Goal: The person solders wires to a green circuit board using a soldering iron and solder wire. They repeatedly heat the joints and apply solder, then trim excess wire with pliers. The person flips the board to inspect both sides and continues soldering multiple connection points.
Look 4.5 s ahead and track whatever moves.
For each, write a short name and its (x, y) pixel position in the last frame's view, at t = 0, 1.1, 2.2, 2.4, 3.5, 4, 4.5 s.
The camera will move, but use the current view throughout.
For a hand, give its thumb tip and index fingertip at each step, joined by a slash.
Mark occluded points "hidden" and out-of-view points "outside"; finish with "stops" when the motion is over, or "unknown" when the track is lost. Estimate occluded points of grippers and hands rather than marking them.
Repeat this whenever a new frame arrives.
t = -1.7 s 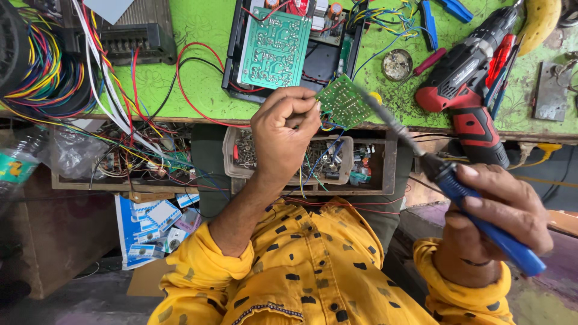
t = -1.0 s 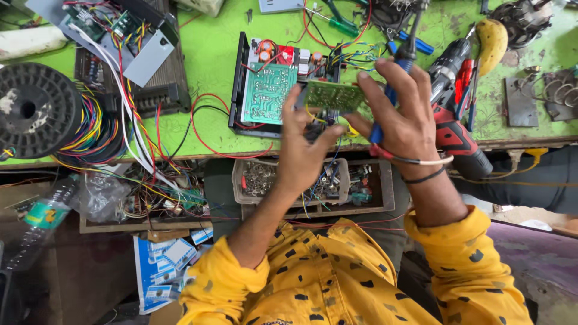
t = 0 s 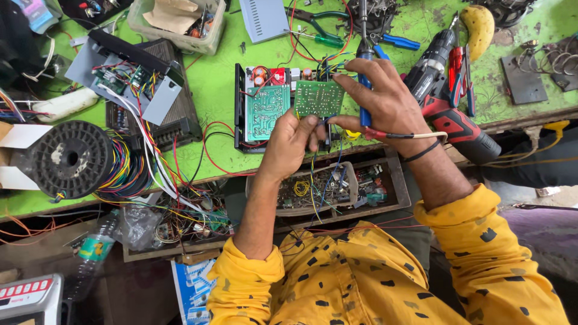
small green circuit board: (319, 99) (325, 137) (321, 129) (321, 142) (315, 151) (323, 152) (319, 159)
blue-handled soldering iron: (365, 56) (366, 86) (357, 92) (372, 94) (357, 124) (371, 124) (361, 123)
twisted yellow and blue wire: hidden hidden (320, 112) (320, 125) (308, 122) (308, 126) (308, 130)
left hand: (316, 115)/(322, 118) (298, 140)/(309, 134) (310, 116)/(319, 112) (312, 128)/(319, 125) (301, 143)/(303, 140) (306, 152)/(303, 147) (309, 161)/(307, 157)
right hand: (332, 123)/(338, 77) (339, 154)/(342, 111) (336, 148)/(334, 109) (337, 140)/(344, 121) (319, 165)/(325, 140) (337, 156)/(340, 136) (334, 156)/(329, 133)

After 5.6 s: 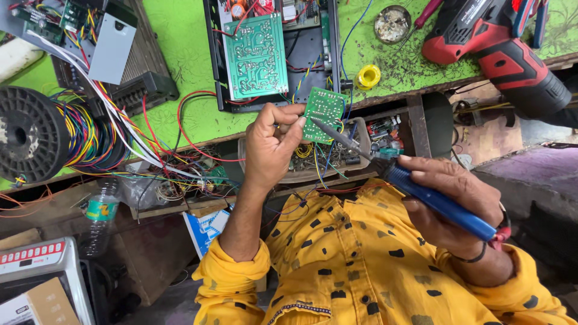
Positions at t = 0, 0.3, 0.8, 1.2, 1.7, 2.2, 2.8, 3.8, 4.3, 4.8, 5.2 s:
blue-handled soldering iron: (397, 175) (394, 170) (391, 169) (390, 169) (392, 168) (417, 166) (341, 76) (377, 70) (373, 97) (391, 160) (387, 162)
left hand: (301, 120)/(292, 122) (302, 122)/(292, 123) (303, 122)/(293, 124) (303, 122)/(292, 125) (303, 122)/(293, 124) (303, 121)/(293, 124) (305, 119)/(295, 119) (301, 115)/(301, 112) (304, 118)/(298, 120) stops
right hand: (409, 194)/(417, 170) (403, 187)/(413, 165) (397, 188)/(409, 166) (400, 186)/(408, 166) (400, 183)/(409, 163) (427, 195)/(440, 165) (312, 143)/(307, 121) (313, 126)/(323, 95) (363, 145)/(361, 122) (403, 179)/(414, 162) (397, 182)/(406, 164)

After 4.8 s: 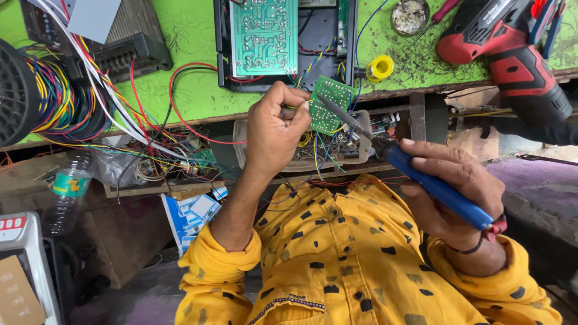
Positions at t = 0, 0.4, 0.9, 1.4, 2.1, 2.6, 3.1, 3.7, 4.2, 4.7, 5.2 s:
blue-handled soldering iron: (397, 158) (394, 159) (450, 138) (352, 58) (333, 49) (393, 62) (386, 68) (432, 136) (410, 164) stops
left hand: (309, 105)/(300, 107) (308, 105)/(298, 107) (309, 105)/(300, 107) (310, 110)/(285, 63) (304, 107)/(285, 59) (313, 109)/(317, 98) (310, 114)/(309, 110) (312, 110)/(309, 106) (316, 112)/(308, 110) stops
right hand: (408, 178)/(422, 162) (401, 181)/(413, 163) (413, 180)/(417, 179) (297, 129)/(296, 104) (302, 116)/(293, 104) (324, 106)/(330, 100) (336, 127)/(322, 104) (428, 174)/(452, 151) (428, 189)/(441, 170) (425, 188)/(437, 169) (421, 187)/(433, 167)

